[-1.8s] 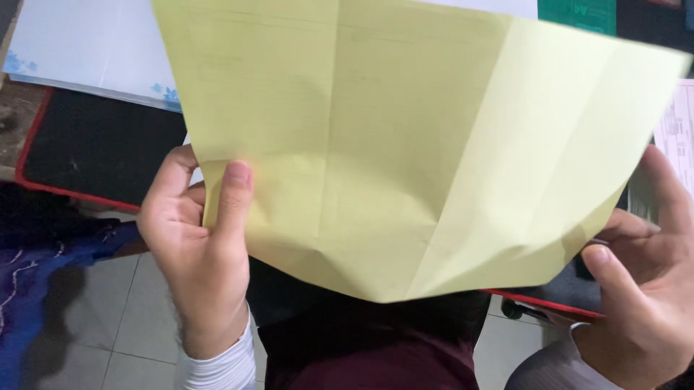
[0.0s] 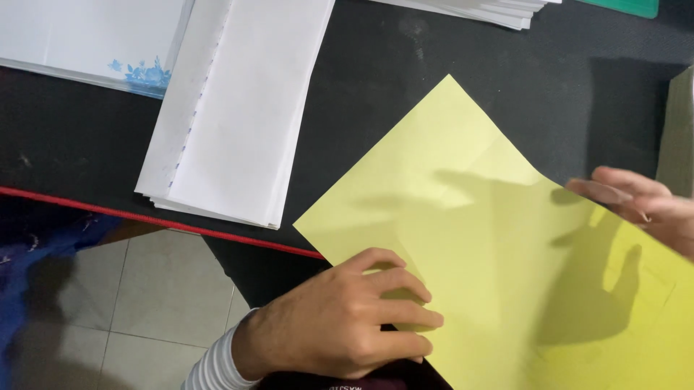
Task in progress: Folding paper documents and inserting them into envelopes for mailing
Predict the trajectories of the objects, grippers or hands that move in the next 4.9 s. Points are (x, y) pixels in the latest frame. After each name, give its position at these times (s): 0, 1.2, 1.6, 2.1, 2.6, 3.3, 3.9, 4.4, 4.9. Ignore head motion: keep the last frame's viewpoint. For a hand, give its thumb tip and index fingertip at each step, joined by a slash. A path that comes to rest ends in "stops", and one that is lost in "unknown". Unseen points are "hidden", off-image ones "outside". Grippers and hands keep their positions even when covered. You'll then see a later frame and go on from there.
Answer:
yellow printed paper form: (515, 298) (502, 272) (498, 271) (503, 273) (494, 288) (474, 269) (450, 240) (473, 268) (448, 279)
left hand: (430, 348)/(421, 344) (342, 364)/(350, 327) (370, 351)/(384, 299) (372, 305)/(332, 252) (378, 262)/(365, 248) (371, 249)/(369, 223) (340, 191)/(348, 185) (371, 221)/(355, 190) (372, 235)/(329, 193)
right hand: (670, 267)/(625, 228) (659, 284)/(614, 274) (659, 307)/(602, 290) (658, 323)/(629, 298) (654, 368)/(635, 361) (598, 342)/(566, 335) (571, 315)/(542, 303) (637, 288)/(627, 282) (596, 357)/(560, 346)

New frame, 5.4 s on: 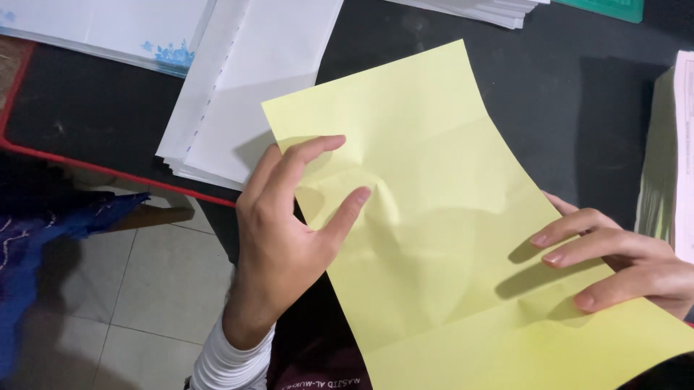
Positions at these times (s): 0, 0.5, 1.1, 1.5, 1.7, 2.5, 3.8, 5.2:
yellow printed paper form: (447, 238) (459, 245) (431, 226) (411, 225) (405, 229) (408, 239) (417, 299) (406, 263)
left hand: (368, 191)/(339, 144) (383, 387)/(424, 242) (349, 290)/(343, 242) (333, 309)/(258, 218) (336, 301)/(276, 239) (311, 271)/(251, 208) (335, 329)/(299, 216) (385, 247)/(404, 202)
right hand: (611, 310)/(578, 307) (605, 282)/(589, 262) (586, 218)/(574, 220) (532, 222)/(533, 212) (521, 218)/(514, 213) (532, 231)/(545, 134) (479, 240)/(478, 254) (436, 206)/(438, 213)

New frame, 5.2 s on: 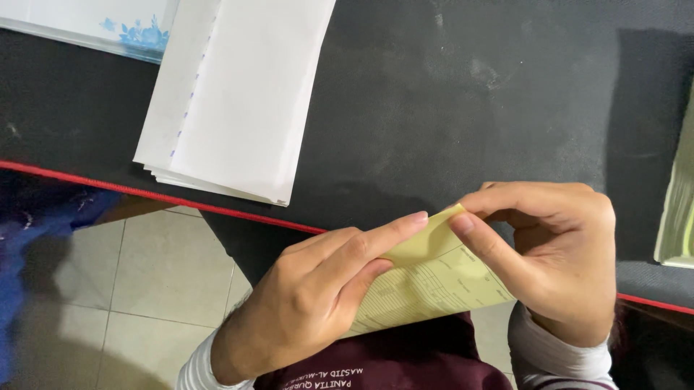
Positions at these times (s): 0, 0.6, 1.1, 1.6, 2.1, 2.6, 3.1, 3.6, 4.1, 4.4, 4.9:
yellow printed paper form: (418, 282) (420, 288) (426, 287) (461, 268) (498, 258) (488, 258) (490, 255) (492, 238) (511, 172) (480, 138) (478, 88)
left hand: (393, 262)/(417, 217) (394, 268)/(422, 225) (398, 264)/(425, 224) (394, 260)/(418, 224) (392, 251)/(397, 202) (388, 241)/(394, 199) (387, 235)/(393, 195) (395, 215)/(414, 175) (430, 120)/(470, 72) (404, 63)/(434, 30) (401, 15)/outside
right hand: (450, 214)/(452, 221) (452, 218)/(453, 225) (457, 213)/(458, 224) (559, 191)/(561, 192) (671, 186)/(656, 226) (648, 185)/(628, 199) (662, 182)/(630, 194) (663, 166)/(653, 167) (666, 96)/(642, 100) (620, 88)/(575, 80) (604, 44)/(563, 25)

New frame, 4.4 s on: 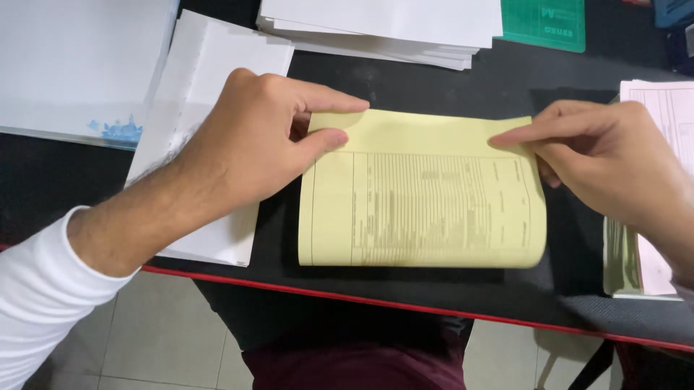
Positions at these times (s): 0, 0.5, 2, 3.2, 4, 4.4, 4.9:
yellow printed paper form: (421, 191) (418, 147) (413, 149) (402, 161) stops
left hand: (340, 135)/(362, 108) (341, 96)/(368, 74) (312, 95)/(347, 102) (332, 109)/(343, 82) (328, 111)/(344, 80) (330, 111)/(344, 84) (327, 112)/(348, 95)
right hand: (535, 140)/(496, 136) (520, 105)/(481, 92) (485, 109)/(493, 85) (489, 123)/(492, 107) (492, 116)/(492, 92) stops

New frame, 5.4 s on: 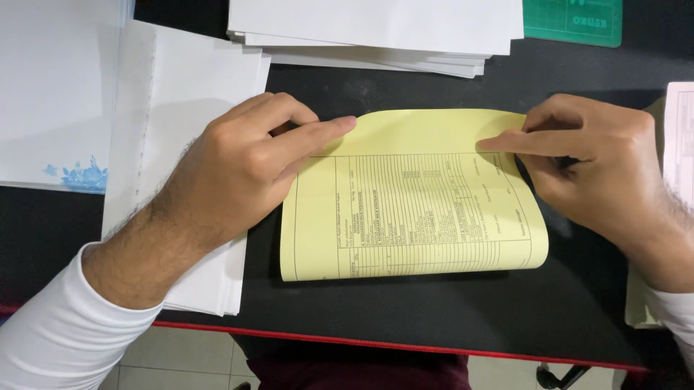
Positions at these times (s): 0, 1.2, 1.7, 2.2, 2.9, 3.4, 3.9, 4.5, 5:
yellow printed paper form: (410, 195) (406, 199) (407, 186) (406, 171) (403, 172) (403, 169) (401, 175) (401, 176) (397, 172)
left hand: (322, 140)/(350, 122) (359, 231)/(371, 178) (375, 234)/(367, 175) (380, 230)/(372, 170) (377, 240)/(389, 143) (375, 236)/(383, 145) (368, 234)/(375, 150) (366, 231)/(376, 147) (356, 206)/(378, 143)
right hand: (508, 135)/(486, 139) (560, 164)/(487, 169) (527, 163)/(469, 138) (487, 214)/(452, 150) (496, 222)/(457, 147) (485, 199)/(454, 139) (484, 209)/(455, 142) (480, 208)/(453, 141) (477, 226)/(451, 142)

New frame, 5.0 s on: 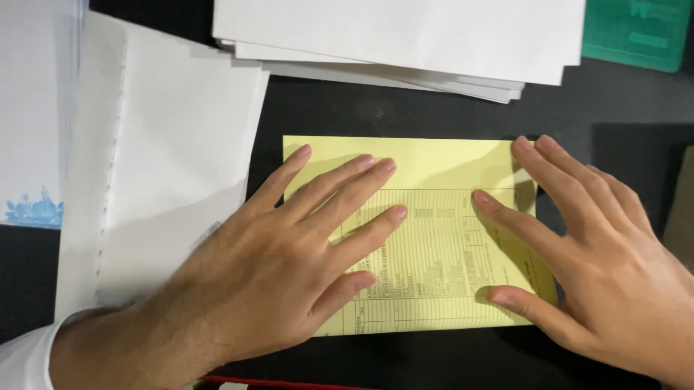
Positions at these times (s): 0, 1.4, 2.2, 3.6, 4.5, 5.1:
yellow printed paper form: (414, 234) (410, 257) (410, 243) (406, 240) (412, 254) (412, 277)
left hand: (369, 282)/(398, 210) (359, 327)/(396, 263) (348, 350)/(402, 260) (296, 347)/(392, 235) (349, 295)/(331, 182) (311, 269)/(347, 232)
right hand: (488, 298)/(479, 197) (348, 333)/(489, 284) (426, 334)/(499, 237) (384, 329)/(446, 296) (500, 280)/(521, 216) (484, 285)/(540, 190)

